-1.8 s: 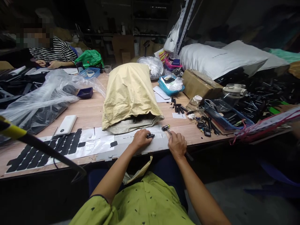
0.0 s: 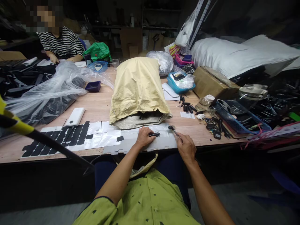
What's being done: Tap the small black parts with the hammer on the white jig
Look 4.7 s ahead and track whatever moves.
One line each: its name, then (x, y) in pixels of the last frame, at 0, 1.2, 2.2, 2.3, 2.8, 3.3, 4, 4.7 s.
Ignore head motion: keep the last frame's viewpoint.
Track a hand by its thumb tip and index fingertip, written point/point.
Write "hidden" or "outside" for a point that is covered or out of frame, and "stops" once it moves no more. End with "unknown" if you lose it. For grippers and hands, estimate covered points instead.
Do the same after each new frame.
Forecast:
small hammer: (175, 133) (174, 131) (172, 131) (173, 131) (174, 132) (164, 137) (160, 138) (177, 131)
small black plastic part: hidden hidden (145, 129) (150, 133) (153, 134) stops
left hand: (154, 136)/(154, 135) (147, 164)/(148, 162) (145, 130)/(144, 129) (149, 135)/(149, 134) (152, 136)/(152, 133) stops
right hand: (179, 137)/(175, 133) (177, 136)/(176, 132) (176, 136)/(174, 131) (176, 136)/(174, 131) (177, 137)/(173, 132) (168, 141)/(163, 136) (164, 142)/(159, 137) (180, 135)/(178, 132)

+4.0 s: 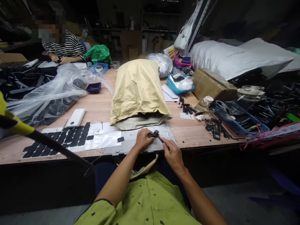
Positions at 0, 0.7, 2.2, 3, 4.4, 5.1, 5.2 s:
small hammer: (160, 139) (177, 131) (175, 132) (173, 132) (172, 131) (172, 133) (167, 137)
small black plastic part: hidden hidden hidden hidden (146, 126) (152, 137) (153, 138)
left hand: (152, 137)/(153, 135) (153, 138)/(153, 136) (147, 126)/(147, 125) (131, 92)/(127, 86) (148, 127)/(148, 125) (152, 140)/(152, 138) (153, 140)/(153, 138)
right hand: (164, 143)/(159, 138) (180, 136)/(177, 132) (178, 136)/(177, 132) (177, 138)/(176, 134) (175, 136)/(174, 132) (175, 138)/(171, 132) (171, 141)/(166, 135)

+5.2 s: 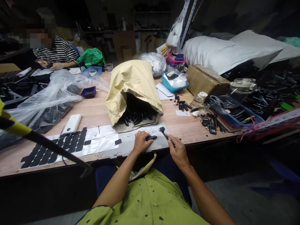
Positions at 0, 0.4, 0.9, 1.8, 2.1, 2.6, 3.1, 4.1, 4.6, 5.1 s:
small hammer: (165, 136) (161, 140) (159, 141) (173, 132) (174, 132) (174, 131) (173, 132) (171, 132) (170, 132) (161, 139)
small black plastic part: (151, 138) (151, 138) (151, 138) (153, 145) (144, 165) hidden hidden hidden hidden hidden
left hand: (151, 140)/(152, 138) (152, 140)/(152, 138) (152, 140)/(153, 138) (153, 146)/(153, 144) (143, 166)/(144, 164) (143, 173)/(145, 167) (153, 171)/(157, 171) (148, 135)/(148, 134) (151, 138)/(152, 135) (152, 138)/(153, 136)
right hand: (169, 140)/(164, 134) (166, 145)/(160, 139) (163, 146)/(158, 141) (176, 136)/(175, 132) (176, 136)/(175, 132) (177, 136)/(176, 132) (176, 136)/(175, 133) (175, 136)/(174, 132) (173, 137)/(169, 132) (164, 142)/(159, 137)

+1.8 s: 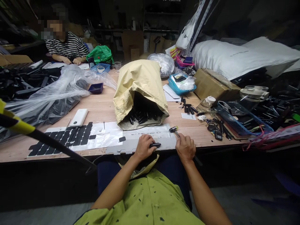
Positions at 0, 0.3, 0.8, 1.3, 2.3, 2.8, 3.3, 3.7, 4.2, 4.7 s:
small hammer: (177, 134) (177, 134) (177, 133) (176, 135) (174, 134) (173, 134) (164, 140) (160, 140) (180, 133) (179, 132)
small black plastic part: (155, 145) (144, 164) hidden hidden hidden hidden hidden hidden hidden hidden
small black plastic part: hidden hidden hidden hidden (152, 135) (154, 136) (154, 137) (154, 136) (154, 136) (149, 156)
left hand: (155, 147)/(155, 144) (144, 165)/(145, 163) (143, 172)/(145, 167) (154, 171)/(158, 171) (151, 135)/(151, 134) (154, 138)/(154, 135) (154, 138)/(155, 136) (155, 138)/(156, 136) (155, 139)/(155, 136) (146, 158)/(148, 154)
right hand: (180, 138)/(178, 134) (179, 138)/(178, 134) (180, 138)/(179, 134) (179, 139)/(178, 135) (178, 138)/(177, 134) (176, 139)/(173, 134) (167, 144)/(162, 138) (164, 145)/(159, 139) (183, 137)/(181, 133) (182, 136)/(180, 133)

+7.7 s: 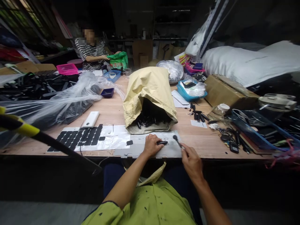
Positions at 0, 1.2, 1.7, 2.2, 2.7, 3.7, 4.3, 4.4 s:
small hammer: (180, 144) (191, 138) (191, 138) (189, 138) (188, 137) (172, 146) (167, 146) (170, 146)
small black plastic part: hidden hidden hidden (155, 136) (158, 141) (161, 143) stops
left hand: (163, 145)/(163, 142) (148, 145)/(150, 142) (138, 126)/(136, 121) (155, 140)/(155, 133) (158, 143)/(161, 139) (162, 145)/(162, 142) stops
right hand: (183, 149)/(179, 143) (193, 142)/(192, 139) (193, 142)/(191, 138) (191, 142)/(190, 138) (190, 142)/(189, 138) (176, 151)/(170, 144) (172, 151)/(166, 145) (174, 150)/(169, 145)

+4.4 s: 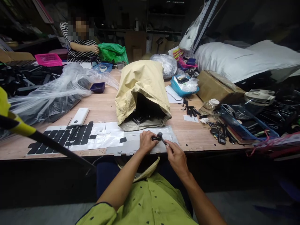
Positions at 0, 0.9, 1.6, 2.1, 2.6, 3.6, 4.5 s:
small hammer: (164, 141) (180, 133) (178, 133) (178, 133) (173, 136) (174, 136) (182, 132)
small black plastic part: hidden hidden hidden (155, 136) (154, 136) (156, 137) (146, 166)
left hand: (157, 141)/(157, 138) (140, 167)/(144, 161) (134, 121)/(132, 124) (153, 138)/(153, 137) (155, 138)/(154, 137) (156, 139)/(156, 138) (143, 168)/(147, 164)
right hand: (167, 145)/(162, 140) (182, 137)/(181, 134) (181, 137)/(180, 133) (181, 137)/(180, 134) (177, 140)/(173, 135) (178, 141)/(173, 136) (184, 136)/(182, 132)

